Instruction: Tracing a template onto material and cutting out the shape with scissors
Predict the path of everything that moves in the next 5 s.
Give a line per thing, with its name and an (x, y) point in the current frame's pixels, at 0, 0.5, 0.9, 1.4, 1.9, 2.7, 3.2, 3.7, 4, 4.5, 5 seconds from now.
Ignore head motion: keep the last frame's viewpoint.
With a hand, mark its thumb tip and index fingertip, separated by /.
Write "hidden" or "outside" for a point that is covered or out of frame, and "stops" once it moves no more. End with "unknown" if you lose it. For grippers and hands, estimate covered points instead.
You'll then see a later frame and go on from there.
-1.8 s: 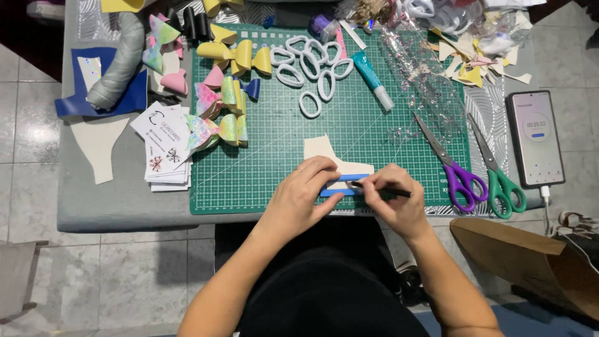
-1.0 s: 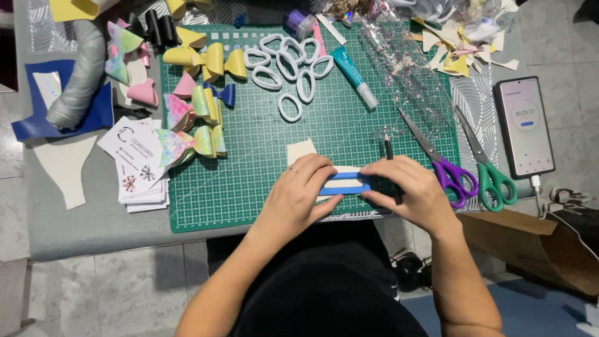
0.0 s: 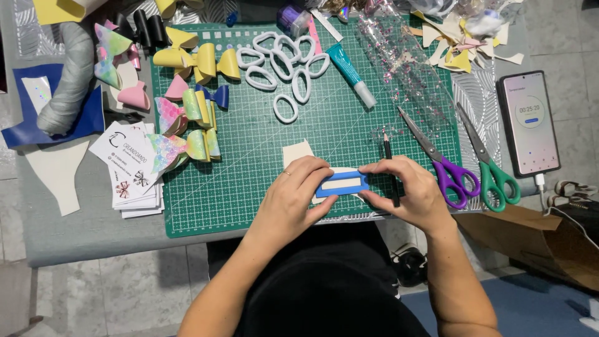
blue rectangular template: (341, 183) (341, 184) (342, 183) (342, 183) (342, 184) (343, 186) (342, 187) (343, 188) (337, 188) (328, 188) (328, 187)
black pencil: (391, 168) (391, 169) (392, 168) (391, 168) (392, 170) (397, 189) (388, 201) (389, 168) (382, 166) (370, 166) (370, 163)
left hand: (334, 195)/(332, 172) (335, 197)/(332, 172) (335, 195)/(333, 171) (336, 196)/(333, 172) (341, 192)/(335, 173) (343, 194)/(335, 176) (342, 195)/(335, 179) (339, 198)/(335, 178) (328, 202)/(324, 171) (325, 201)/(320, 176) (323, 199)/(320, 177)
right hand: (361, 188)/(372, 170) (362, 189)/(375, 172) (362, 187)/(374, 170) (362, 187)/(375, 171) (367, 189)/(374, 170) (383, 183)/(402, 186) (365, 192)/(375, 196) (367, 190)/(366, 173) (358, 192)/(358, 174) (347, 192)/(349, 177) (345, 192)/(347, 174)

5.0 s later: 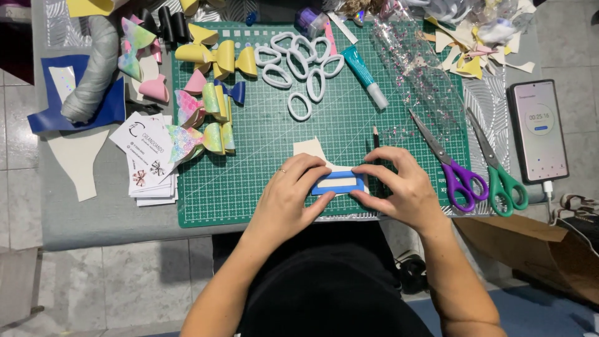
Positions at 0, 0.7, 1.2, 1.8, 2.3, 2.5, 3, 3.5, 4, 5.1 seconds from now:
blue rectangular template: (337, 183) (337, 183) (337, 183) (340, 184) (337, 184) (336, 182) (340, 190) (364, 141) (360, 137) (360, 137)
black pencil: (378, 161) (378, 161) (378, 161) (390, 183) (369, 189) (358, 192) (433, 180) (422, 184) stops
cream material piece with traced strip: (337, 182) (337, 182) (337, 182) (337, 182) (337, 182) (337, 182) (337, 182) (337, 182) (354, 192) (340, 203)
purple-handled scissors: (447, 162) (447, 162) (447, 162) (447, 162) (447, 162) (447, 162) (447, 162) (457, 174) (456, 172) (398, 188)
left hand: (332, 194)/(329, 172) (331, 191)/(330, 171) (332, 192)/(330, 172) (333, 192)/(332, 174) (330, 193)/(329, 175) (329, 195)/(329, 178) (335, 199)/(335, 180) (356, 154)/(352, 132) (346, 206)/(339, 172) (356, 230)/(345, 218)
right hand: (353, 189)/(355, 171) (353, 188)/(356, 171) (352, 189)/(356, 172) (379, 184)/(394, 181) (349, 185)/(365, 185) (336, 191)/(351, 191) (416, 185)/(429, 176) (465, 195)/(472, 184) (478, 212)/(480, 178) (359, 221)/(380, 219)

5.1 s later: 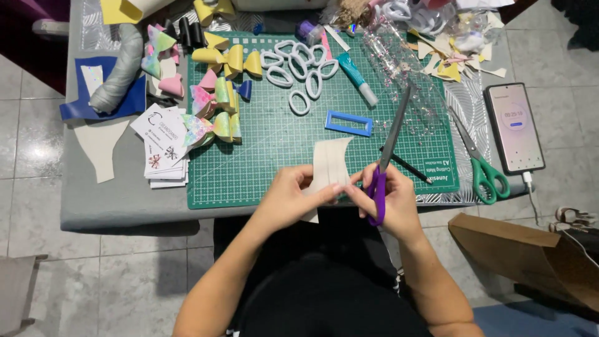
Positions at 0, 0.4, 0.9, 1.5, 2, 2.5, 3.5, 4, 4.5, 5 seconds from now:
purple-handled scissors: (384, 164) (362, 221) (353, 214) stops
left hand: (345, 192)/(336, 185) (338, 176)/(339, 170) (340, 177)/(340, 176) (340, 180)/(340, 178) (342, 180)/(340, 180) (341, 182)/(338, 185) (342, 180)/(343, 180) (342, 177)/(343, 172) (345, 177)/(347, 174) (343, 172)/(346, 168)
right hand: (349, 191)/(367, 188) (355, 253)/(352, 243) (342, 247)/(345, 239) (342, 247)/(346, 239) (342, 248)/(349, 242) (340, 247)/(351, 244) (340, 246)/(350, 240) (339, 244)/(352, 242) stops

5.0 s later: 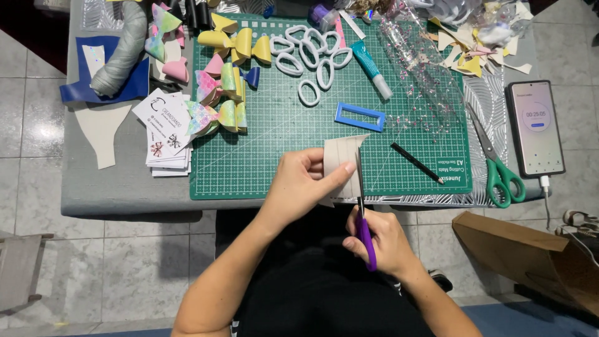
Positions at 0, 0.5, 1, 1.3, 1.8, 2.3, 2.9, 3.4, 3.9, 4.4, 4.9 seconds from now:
cream material piece with traced strip: (341, 168) (344, 171) (344, 171) (346, 171) (346, 175) (346, 176) (347, 179) (340, 174) (299, 169) (279, 228) (289, 224)
purple-handled scissors: (362, 211) (362, 205) (363, 206) (364, 204) (364, 199) (364, 199) (364, 195) (370, 183) (372, 159) (333, 163) (499, 26)
small yellow scrap: hidden hidden hidden hidden hidden hidden hidden hidden (339, 170) (341, 157) hidden
left hand: (352, 169)/(355, 164) (356, 169)/(354, 160) (356, 168)/(354, 159) (355, 161)/(352, 152) (354, 165)/(352, 158) (355, 159)/(354, 153) (354, 162)/(355, 159) (346, 152)/(345, 149) (304, 148)/(306, 145) (290, 208)/(292, 212) (300, 207)/(300, 205)
right hand: (343, 240)/(357, 239) (339, 238)/(351, 226) (339, 236)/(353, 229) (340, 234)/(353, 228) (340, 232)/(352, 224) (340, 230)/(353, 225) (340, 225)/(355, 221) (351, 209)/(364, 217) (350, 180)/(370, 178) (338, 168)/(349, 163) (488, 53)/(492, 47)

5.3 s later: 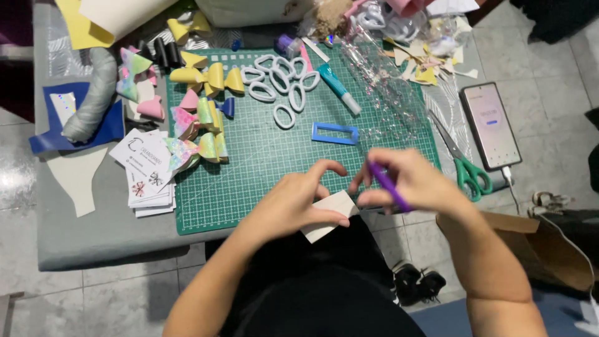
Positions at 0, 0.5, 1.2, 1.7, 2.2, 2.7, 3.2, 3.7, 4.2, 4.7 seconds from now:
cream material piece with traced strip: (330, 214) (328, 174) (294, 189) (299, 185) (301, 188) (301, 189) stops
purple-handled scissors: (372, 164) (386, 163) (360, 211) (332, 244) (329, 240) stops
left hand: (347, 220)/(336, 167) (322, 204)/(315, 198) (300, 209)/(301, 207) (305, 204)/(305, 208) (307, 207)/(308, 211) stops
right hand: (363, 185)/(372, 174) (338, 182)/(363, 183) (336, 235)/(354, 233) (329, 277)/(336, 268) (322, 269)/(330, 263) (322, 272)/(330, 265) (323, 272)/(333, 266) stops

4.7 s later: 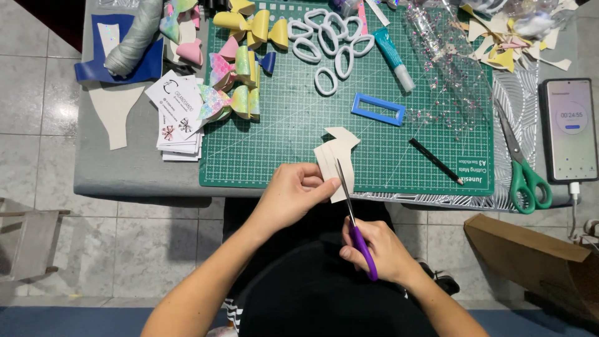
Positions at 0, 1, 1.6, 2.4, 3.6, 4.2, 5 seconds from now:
blue rectangular template: (378, 110) (378, 110) (378, 110) (378, 110) (378, 110) (387, 102) (398, 87)
cream material piece with traced strip: (334, 168) (337, 173) (341, 179) (344, 179) (347, 178) (324, 184) (362, 149)
purple-handled scissors: (353, 221) (353, 220) (354, 217) (357, 215) (360, 199) (370, 138) (424, 145)
angular cream offcut: hidden hidden hidden hidden (362, 150) (371, 123) (380, 117)
left hand: (339, 183)/(340, 187) (336, 179)/(338, 181) (338, 175)/(338, 181) (339, 168)/(337, 172) (343, 157)/(344, 155) (319, 160)/(316, 161) (355, 167)/(353, 162)
right hand: (336, 250)/(354, 250) (337, 249)/(354, 249) (339, 247)/(354, 246) (339, 242)/(357, 244) (345, 224)/(357, 231) (359, 154)/(372, 138) (372, 163)/(397, 170)

